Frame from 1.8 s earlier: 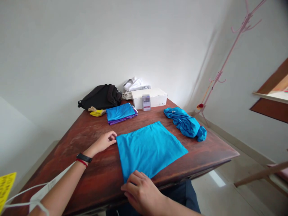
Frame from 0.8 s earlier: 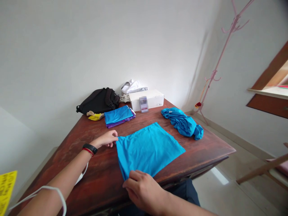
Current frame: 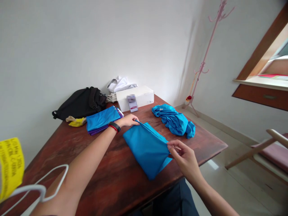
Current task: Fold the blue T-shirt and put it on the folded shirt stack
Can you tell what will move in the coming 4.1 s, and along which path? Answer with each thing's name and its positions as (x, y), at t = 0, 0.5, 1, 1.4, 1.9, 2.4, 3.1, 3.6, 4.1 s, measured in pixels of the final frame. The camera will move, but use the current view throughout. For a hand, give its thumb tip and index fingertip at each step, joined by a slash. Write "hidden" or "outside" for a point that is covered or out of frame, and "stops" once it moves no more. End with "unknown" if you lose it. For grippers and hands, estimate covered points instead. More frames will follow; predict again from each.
blue T-shirt: (148, 149) (153, 147) (153, 148) (150, 149) (152, 149) (155, 148) stops
left hand: (141, 126)/(139, 125) (151, 121)/(148, 122) (151, 120)/(149, 118) (155, 137)/(156, 129) (155, 132)/(156, 125) stops
right hand: (168, 145)/(166, 147) (175, 148)/(175, 148) (173, 149)/(173, 150) (155, 161)/(150, 146) (149, 161)/(148, 144) (145, 166)/(145, 146) (161, 185)/(161, 170) (154, 188)/(157, 171) (149, 183)/(153, 172)

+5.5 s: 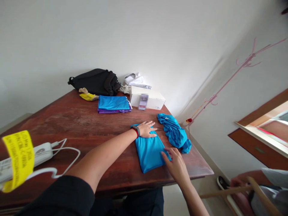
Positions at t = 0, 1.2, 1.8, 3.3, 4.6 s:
blue T-shirt: (151, 149) (149, 145) (132, 145) (116, 101) (113, 104)
left hand: (156, 136)/(157, 129) (146, 135)/(143, 133) (122, 133)/(125, 132) (108, 96)/(105, 92) (128, 105)/(127, 99)
right hand: (162, 154)/(162, 151) (168, 150)/(169, 143) (154, 139)/(156, 136) (128, 109)/(129, 105) (127, 130)/(123, 129)

